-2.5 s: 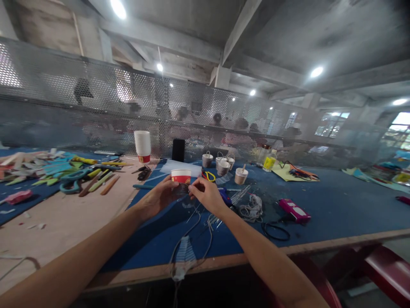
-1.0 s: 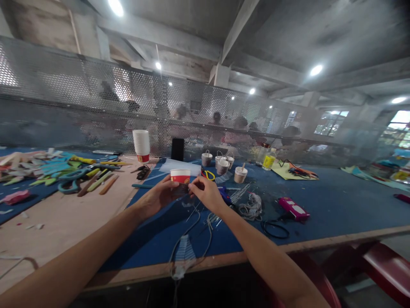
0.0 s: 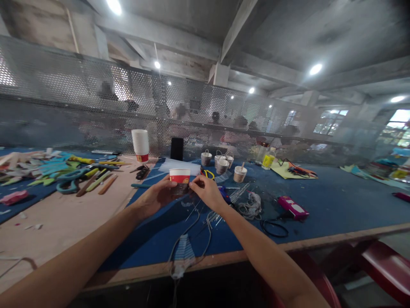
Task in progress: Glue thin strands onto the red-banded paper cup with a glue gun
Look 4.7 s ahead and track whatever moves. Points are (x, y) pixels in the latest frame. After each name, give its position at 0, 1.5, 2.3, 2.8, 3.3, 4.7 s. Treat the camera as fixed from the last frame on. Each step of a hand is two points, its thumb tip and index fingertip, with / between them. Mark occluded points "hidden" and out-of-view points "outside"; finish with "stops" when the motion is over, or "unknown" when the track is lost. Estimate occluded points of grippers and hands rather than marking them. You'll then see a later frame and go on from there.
red-banded paper cup: (179, 180) (180, 177) (180, 179) (182, 177) (181, 178) (175, 172)
right hand: (189, 184)/(192, 188) (188, 183)/(190, 182) (187, 186)/(191, 184) (186, 187)/(191, 183) (185, 188)/(189, 184) (184, 189)/(182, 185)

